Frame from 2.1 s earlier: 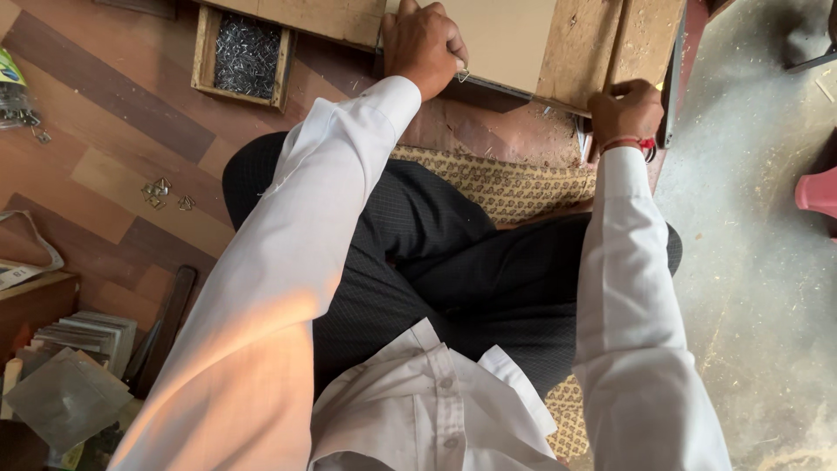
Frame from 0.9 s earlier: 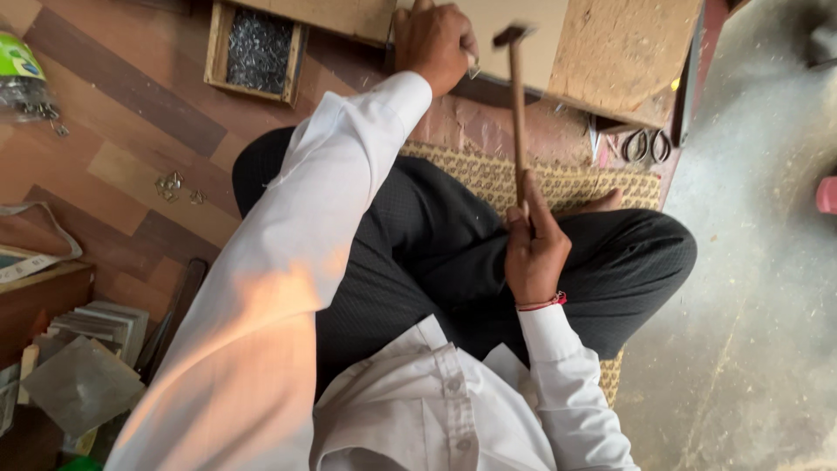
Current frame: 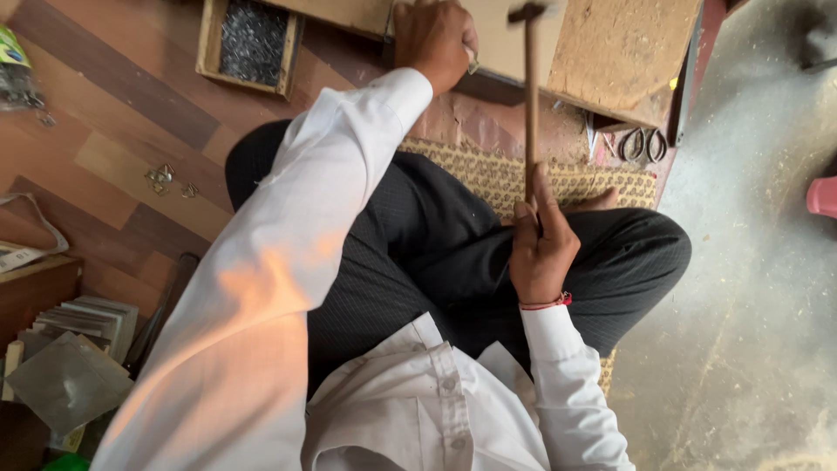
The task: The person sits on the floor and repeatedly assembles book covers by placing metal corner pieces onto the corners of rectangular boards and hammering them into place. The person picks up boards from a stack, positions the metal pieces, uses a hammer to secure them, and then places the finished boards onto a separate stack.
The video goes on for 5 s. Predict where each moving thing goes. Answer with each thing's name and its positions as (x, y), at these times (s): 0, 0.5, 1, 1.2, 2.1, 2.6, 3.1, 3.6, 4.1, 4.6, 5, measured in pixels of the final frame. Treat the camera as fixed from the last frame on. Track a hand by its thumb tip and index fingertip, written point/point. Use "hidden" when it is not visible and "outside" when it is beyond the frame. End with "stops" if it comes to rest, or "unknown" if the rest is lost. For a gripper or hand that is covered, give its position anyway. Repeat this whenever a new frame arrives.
small hammer with wooden handle: (531, 105) (528, 109) (562, 138) (558, 137) (553, 136) (539, 135) (524, 130) (525, 133) (540, 99) (518, 108) (553, 92)
left hand: (466, 47)/(468, 52) (459, 37)/(470, 40) (271, 40)/(266, 26) (254, 60)/(266, 54) (262, 52)/(267, 50) (256, 28)/(254, 27) outside outside (428, 27)/(430, 23) (441, 48)/(448, 34) (444, 38)/(451, 37)
right hand: (520, 203)/(540, 168) (523, 199)/(541, 165) (549, 187)/(558, 154) (547, 186)/(554, 155) (533, 185)/(548, 155) (516, 178)/(532, 151) (498, 166)/(514, 143) (499, 168)/(516, 144) (522, 194)/(546, 160) (525, 204)/(534, 167) (534, 205)/(555, 169)

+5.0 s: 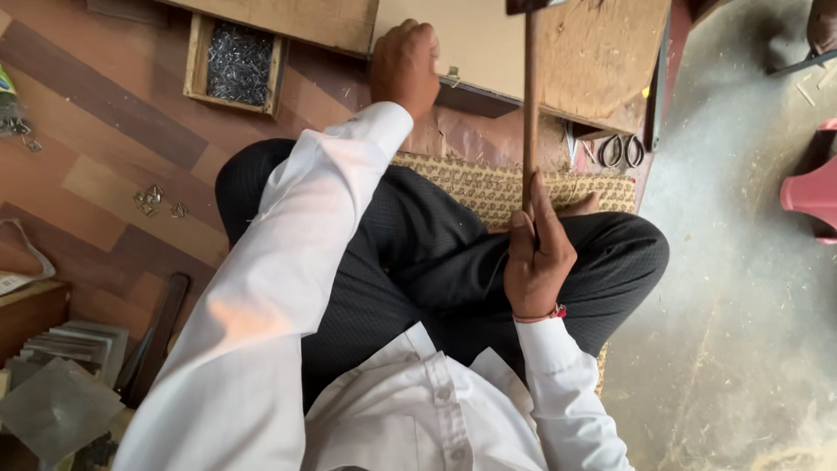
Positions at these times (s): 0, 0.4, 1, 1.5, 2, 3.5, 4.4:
small hammer with wooden handle: (531, 102) (535, 151) (526, 150) (526, 153) (526, 130) (498, 156) (482, 142)
left hand: (425, 52)/(431, 51) (430, 40)/(434, 38) (444, 62)/(444, 64) (438, 61)/(439, 69) (442, 68)/(444, 70) (445, 64)/(446, 63) (453, 69)/(453, 67)
right hand: (518, 212)/(536, 176) (520, 204)/(532, 173) (511, 202)/(522, 171) (509, 203)/(522, 172) (501, 217)/(524, 180) (495, 214)/(497, 183) (490, 226)/(501, 192)

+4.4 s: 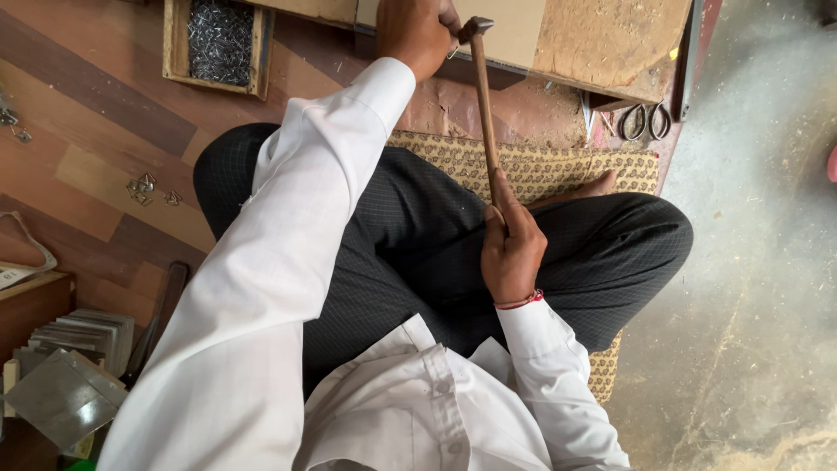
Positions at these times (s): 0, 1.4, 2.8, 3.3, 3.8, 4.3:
small hammer with wooden handle: (485, 115) (498, 105) (484, 101) (476, 118) (528, 88) (560, 106)
tan rectangular board: (484, 18) (484, 18) (484, 18) (484, 18) (484, 18) outside
left hand: (456, 32)/(456, 30) (437, 25)/(432, 45) (437, 28)/(433, 46) (438, 29)/(433, 44) (439, 28)/(436, 50) (424, 1)/outside
right hand: (495, 207)/(506, 171) (492, 206)/(509, 169) (499, 205)/(506, 174) (503, 206)/(508, 172) (518, 195)/(534, 162) (532, 169)/(549, 138)

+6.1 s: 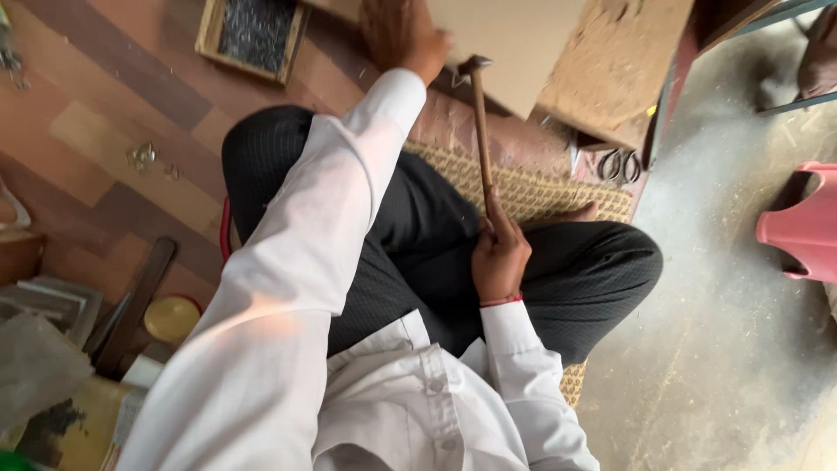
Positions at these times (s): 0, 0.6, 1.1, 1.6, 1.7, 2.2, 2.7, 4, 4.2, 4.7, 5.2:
small hammer with wooden handle: (481, 137) (552, 139) (562, 144) (567, 148) (574, 143) (508, 215) (508, 215) (581, 64) (581, 64) (588, 63) (591, 61)
tan rectangular board: hidden outside outside (487, 12) outside (538, 88) outside hidden hidden hidden hidden
right hand: (496, 221)/(501, 191) (500, 174)/(513, 165) (481, 171)/(505, 168) (492, 180)/(516, 168) (506, 176)/(524, 164) (565, 162)/(556, 156) outside (548, 113)/(576, 91) (550, 115)/(576, 93) (557, 112)/(577, 91) (574, 93)/(596, 87)

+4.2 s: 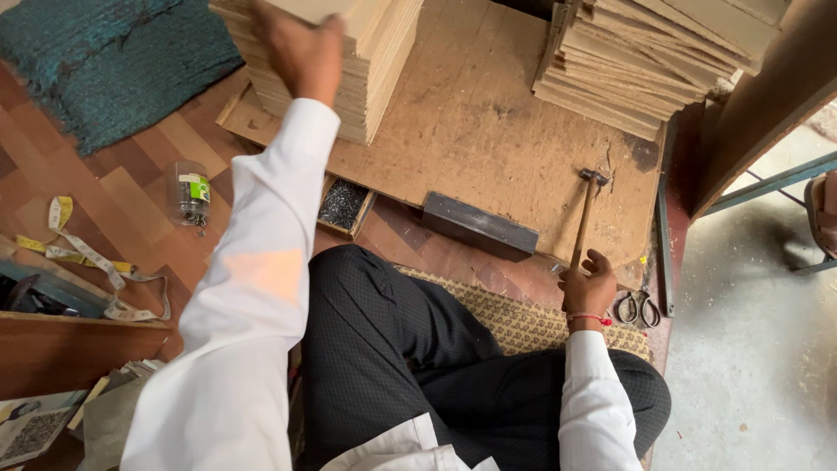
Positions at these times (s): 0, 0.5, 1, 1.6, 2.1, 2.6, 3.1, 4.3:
tan rectangular board: (320, 7) (300, 13) (424, 46) (498, 177) (494, 192) (494, 195) (498, 205) (498, 205)
left hand: (332, 18)/outside (287, 42)/(286, 37) (349, 77)/(346, 62) (461, 219)/(482, 213) (429, 210)/(438, 199) (435, 215)/(439, 198) unknown
right hand: (569, 269)/(590, 252) (574, 266)/(590, 250) (585, 251)/(605, 247) (561, 255)/(575, 244) (524, 253)/(527, 243) (524, 252)/(529, 239) (497, 268)/(505, 257) (469, 285)/(473, 274)

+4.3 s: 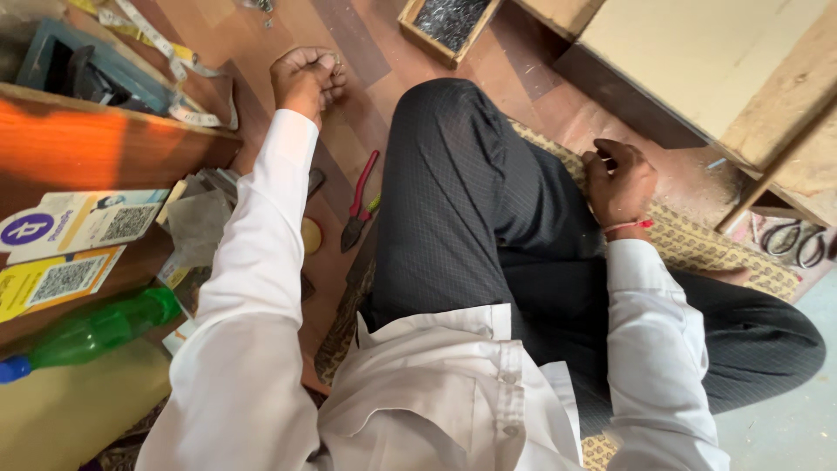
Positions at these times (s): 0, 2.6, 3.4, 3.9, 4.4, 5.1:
small metal hanger piece: (336, 60) (636, 149) (647, 97) (648, 99) stops
left hand: (332, 56)/(335, 52) outside (636, 77)/(637, 77) (643, 85)/(649, 86) (647, 83)/(651, 86) (644, 95)/(650, 93)
right hand: (589, 154)/(598, 142) (642, 156)/(639, 152) (659, 97)/(657, 104) (659, 99)/(650, 101) (657, 97)/(646, 95) (650, 105)/(641, 96)

